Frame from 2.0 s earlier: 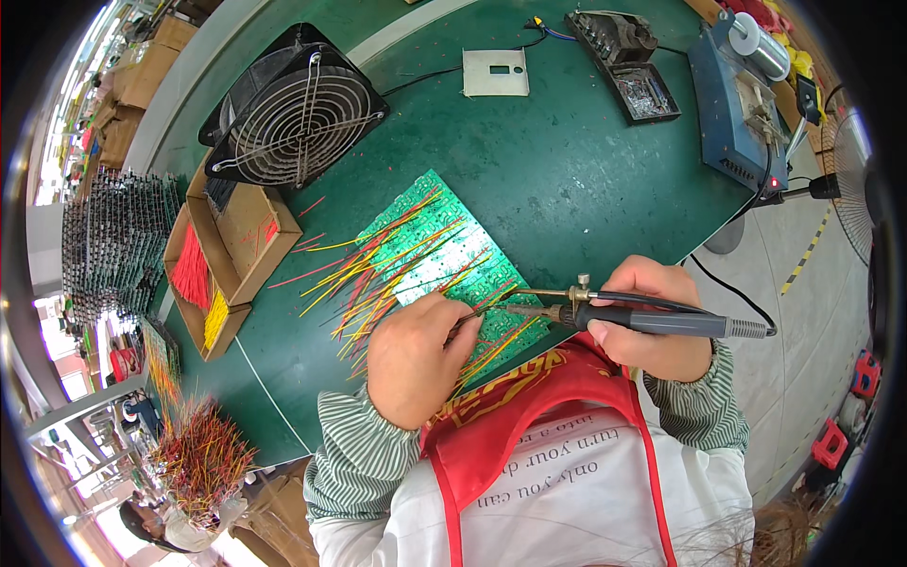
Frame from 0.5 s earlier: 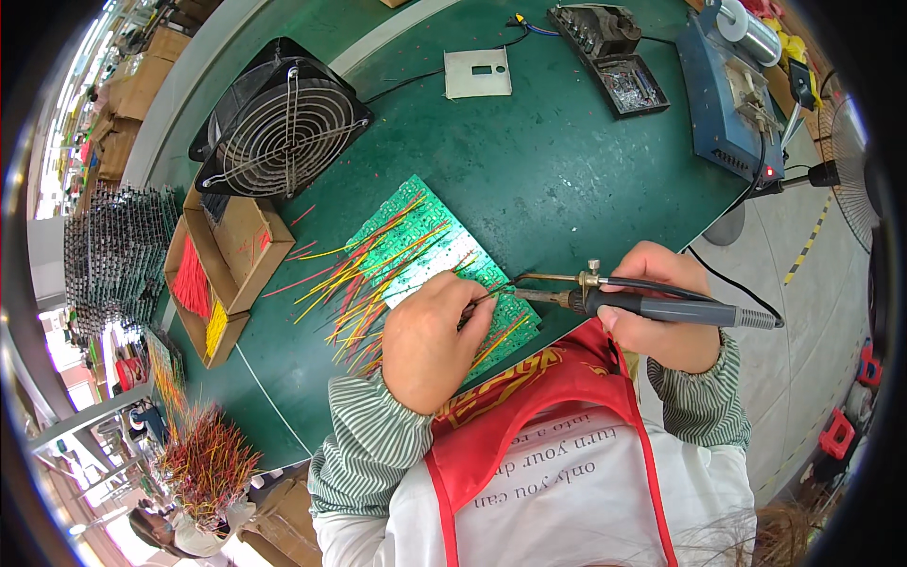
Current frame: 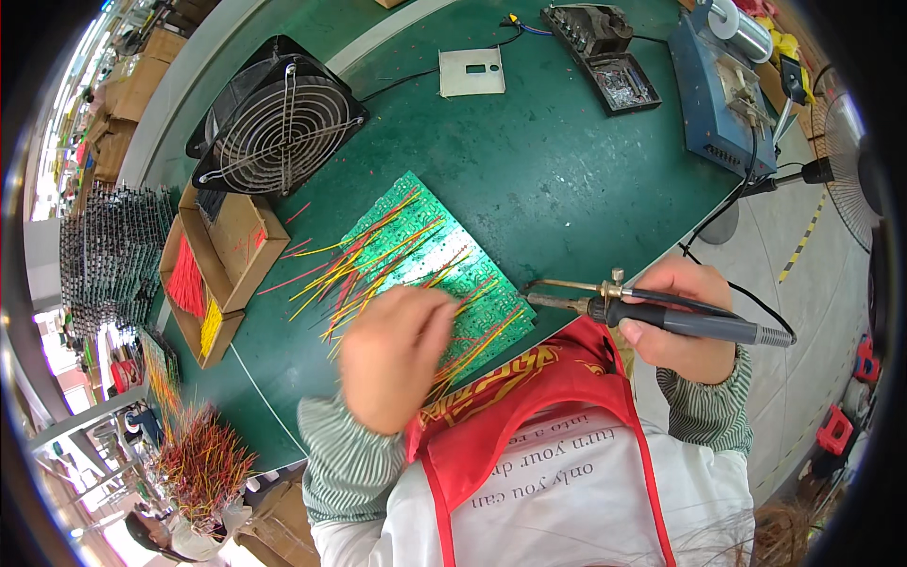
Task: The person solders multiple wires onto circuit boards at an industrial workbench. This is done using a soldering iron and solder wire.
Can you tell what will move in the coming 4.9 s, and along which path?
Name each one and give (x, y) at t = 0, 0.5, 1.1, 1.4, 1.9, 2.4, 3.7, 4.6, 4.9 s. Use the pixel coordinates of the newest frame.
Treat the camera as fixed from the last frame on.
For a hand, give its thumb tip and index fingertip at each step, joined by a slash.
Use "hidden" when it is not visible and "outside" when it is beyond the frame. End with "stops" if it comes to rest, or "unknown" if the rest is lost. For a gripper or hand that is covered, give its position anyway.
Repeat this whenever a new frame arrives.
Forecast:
gray soldering iron with solder feeder: (660, 319) (616, 386) (593, 377) (603, 374) (624, 365) (627, 361) (653, 328) (636, 284) (637, 296)
bunch of short black wires: (445, 347) (425, 389) (419, 387) (418, 386) (449, 371) (450, 367) (465, 346) hidden hidden
left hand: (455, 319)/(445, 312) (441, 378)/(433, 375) (439, 379)/(431, 376) (438, 378)/(430, 375) (463, 368)/(455, 363) (464, 364)/(456, 360) (462, 348)/(459, 342) (237, 195)/(230, 184) (202, 211)/(201, 208)
right hand: (626, 327)/(639, 303) (572, 393)/(586, 373) (548, 387)/(560, 367) (556, 384)/(570, 364) (578, 371)/(593, 350) (581, 368)/(596, 346) (617, 337)/(631, 314) (583, 295)/(591, 275) (584, 315)/(589, 295)

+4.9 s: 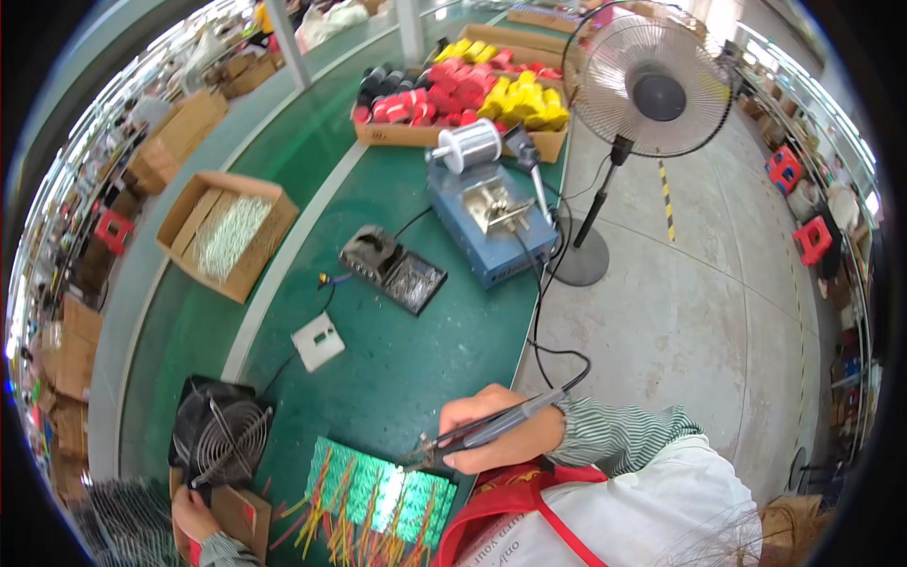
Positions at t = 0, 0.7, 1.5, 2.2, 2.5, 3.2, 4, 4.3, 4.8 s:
gray soldering iron with solder feeder: (489, 430) (532, 433) (531, 428) (480, 416) (462, 415) (442, 417) (444, 414) (417, 428) (386, 449)
short black wire: (194, 490) (434, 487) (437, 490) hidden hidden hidden hidden hidden hidden
bunch of short red wires: hidden hidden hidden hidden (255, 507) (249, 495) (225, 492) (286, 518) (324, 504)
left hand: (191, 490)/(188, 487) (434, 499)/(428, 498) (440, 498)/(433, 499) (302, 559)/(300, 556) (245, 497)/(237, 493) (252, 495)/(250, 496) (231, 493)/(232, 489) (289, 522)/(282, 512) (330, 504)/(326, 503)
right hand: (458, 465)/(459, 450) (508, 454)/(509, 440) (509, 451)/(508, 434) (458, 440)/(457, 421) (443, 434)/(444, 417) (426, 436)/(424, 419) (427, 435)/(424, 418) (401, 448)/(394, 430) (364, 474)/(363, 457)

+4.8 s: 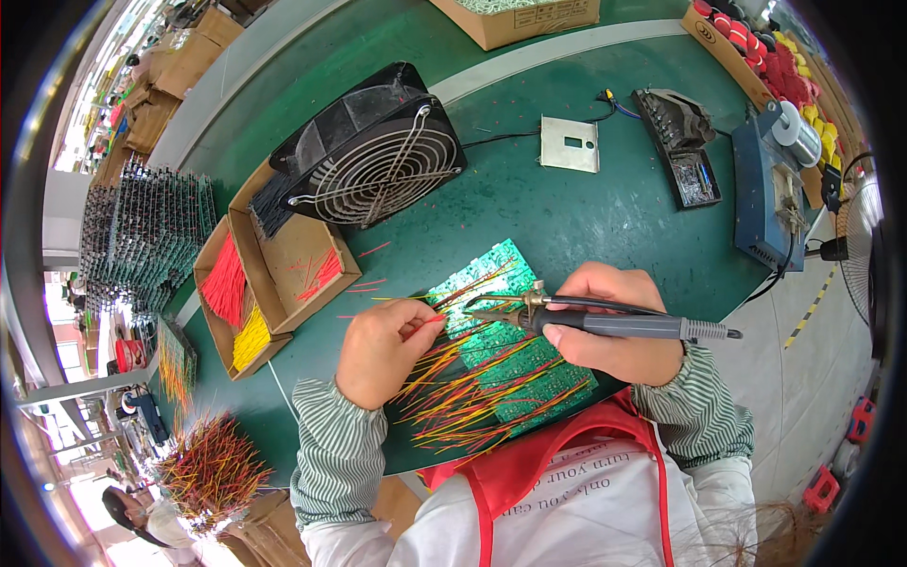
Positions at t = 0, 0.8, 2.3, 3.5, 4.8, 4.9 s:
gray soldering iron with solder feeder: (607, 325) (593, 316) (639, 300) (652, 286) (602, 353) (602, 351)
bunch of short red wires: (431, 320) (421, 324) (469, 296) (486, 280) (443, 354) (444, 354)
left hand: (439, 325)/(431, 320) (439, 323)/(432, 321) (475, 299)/(467, 295) (502, 280)/(491, 277) (459, 354)/(452, 348) (459, 355)/(452, 349)
right hand: (555, 334)/(566, 313) (541, 328)/(554, 306) (597, 307)/(604, 291) (611, 291)/(621, 276) (558, 365)/(569, 341) (557, 363)/(568, 340)

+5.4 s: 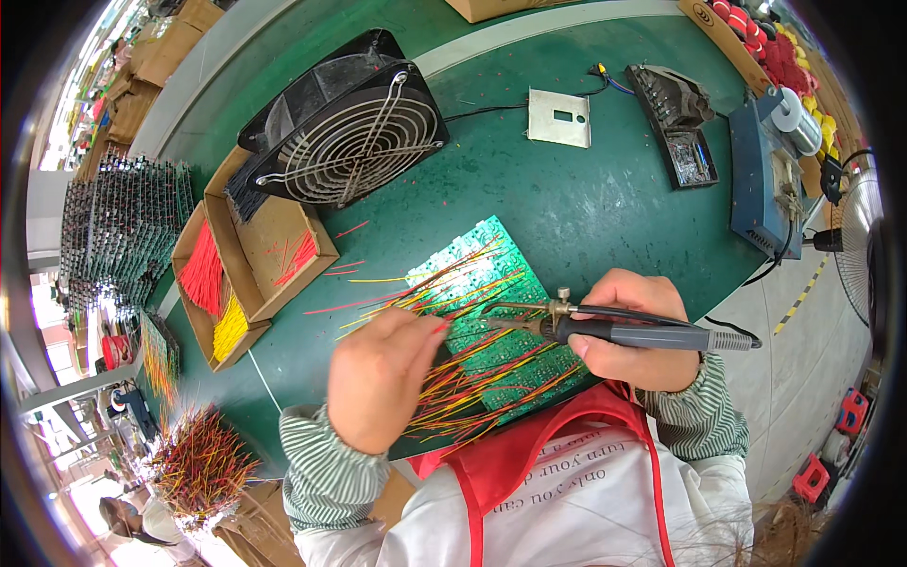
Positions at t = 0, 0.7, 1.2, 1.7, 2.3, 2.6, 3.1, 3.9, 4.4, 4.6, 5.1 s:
gray soldering iron with solder feeder: (622, 335) (622, 328) (645, 322) (652, 319) (664, 309) (672, 308) (632, 374) (617, 374) (635, 366) (631, 365) (653, 366)
bunch of short red wires: (442, 322) (451, 326) (472, 311) (474, 310) (500, 289) (498, 291) (454, 373) (444, 370) (475, 356) (475, 355) (459, 344)
left hand: (438, 339)/(433, 328) (458, 328)/(450, 322) (481, 314)/(472, 310) (482, 312)/(472, 308) (505, 295)/(497, 289) (504, 296)/(496, 291) (458, 376)/(453, 368) (456, 372)/(449, 369) (476, 359)/(470, 355) (479, 358)/(470, 355) (466, 353)/(464, 342)
right hand: (575, 343)/(590, 321) (578, 334)/(594, 315) (601, 325)/(613, 308) (608, 321)/(620, 304) (623, 312)/(633, 295) (632, 311)/(642, 294) (591, 384)/(604, 363) (574, 384)/(584, 361) (594, 374)/(609, 350) (591, 373)/(605, 348) (612, 370)/(626, 349)

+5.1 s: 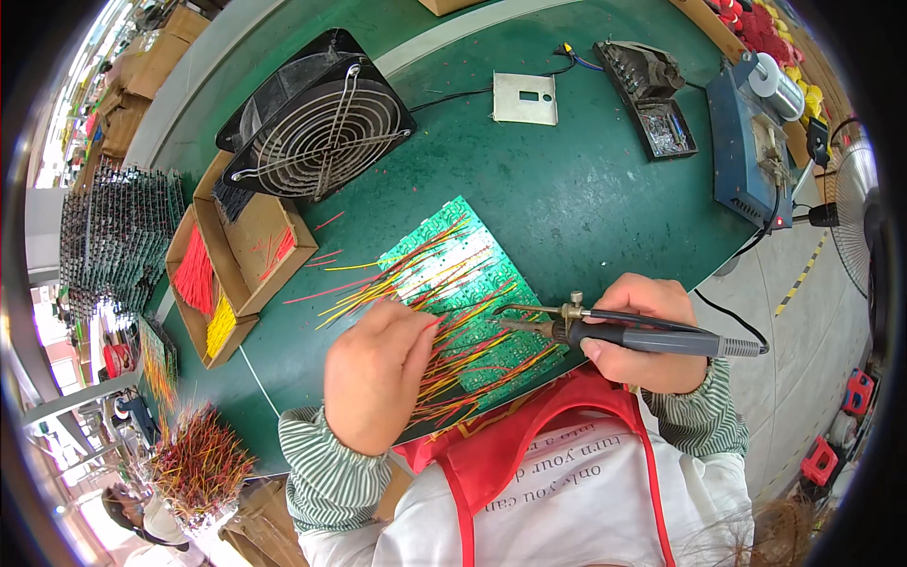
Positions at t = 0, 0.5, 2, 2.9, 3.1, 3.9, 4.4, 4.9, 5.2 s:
gray soldering iron with solder feeder: (632, 339) (639, 330) (660, 315) (609, 382) (605, 382) (624, 374) (627, 375) (602, 380) (619, 374)
bunch of short red wires: (432, 325) (469, 318) hidden (440, 378) stops
left hand: (439, 333)/(437, 322) (475, 324)/(465, 320) unknown
right hand: (589, 345)/(603, 323) (597, 332)/(612, 316) (622, 320)/(633, 302) (570, 392)/(578, 371) (566, 392)/(573, 372) (583, 386)/(595, 365) (587, 384)/(599, 363) (563, 391)/(574, 371) (576, 387)/(587, 366)

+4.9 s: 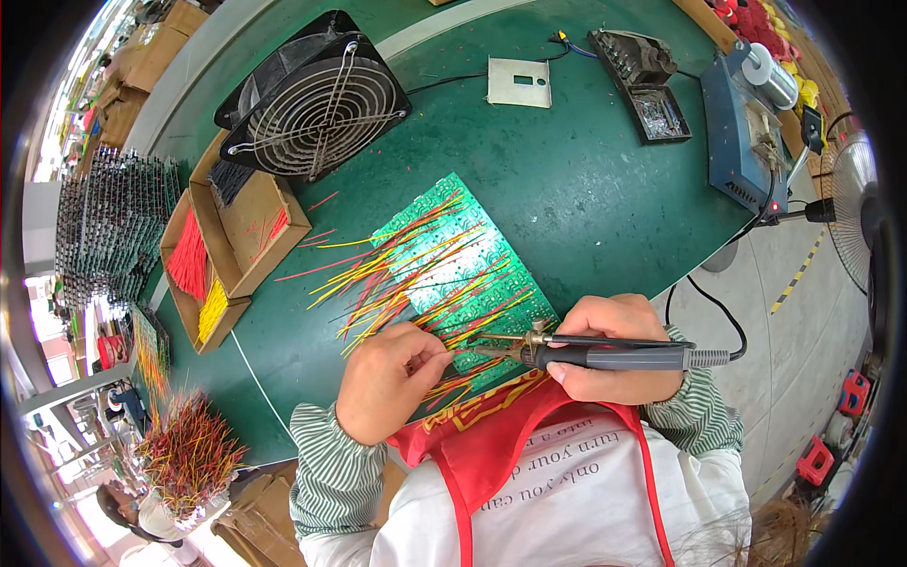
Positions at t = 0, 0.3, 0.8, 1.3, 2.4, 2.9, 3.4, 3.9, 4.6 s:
gray soldering iron with solder feeder: (599, 359) (617, 351) (631, 350) (628, 347) (539, 307) (509, 293) (562, 311) (637, 319) (640, 327)
green circuit board panel with wires: (468, 281) (468, 281) (468, 281) (468, 281) (458, 286) (442, 274) (452, 268) stops
bunch of short red wires: (437, 354) (437, 354) (448, 346) (473, 344) hidden hidden hidden hidden hidden
small bunch of short red wires: hidden hidden hidden hidden (285, 219) (260, 211) (290, 297) (414, 315) (475, 309)
left hand: (444, 361)/(437, 358) (444, 360)/(435, 358) (444, 351)/(438, 348) (470, 347)/(462, 346) (289, 222)/(285, 223) (267, 215)/(267, 213) (293, 296)/(291, 291) (404, 326)/(399, 310) (475, 316)/(466, 312)
right hand: (559, 370)/(570, 348) (572, 364)/(584, 343) (592, 360)/(605, 339) (587, 357)/(602, 336) (506, 326)/(522, 282) (479, 311)/(492, 267) (522, 333)/(543, 283) (607, 335)/(625, 302) (595, 332)/(610, 312)

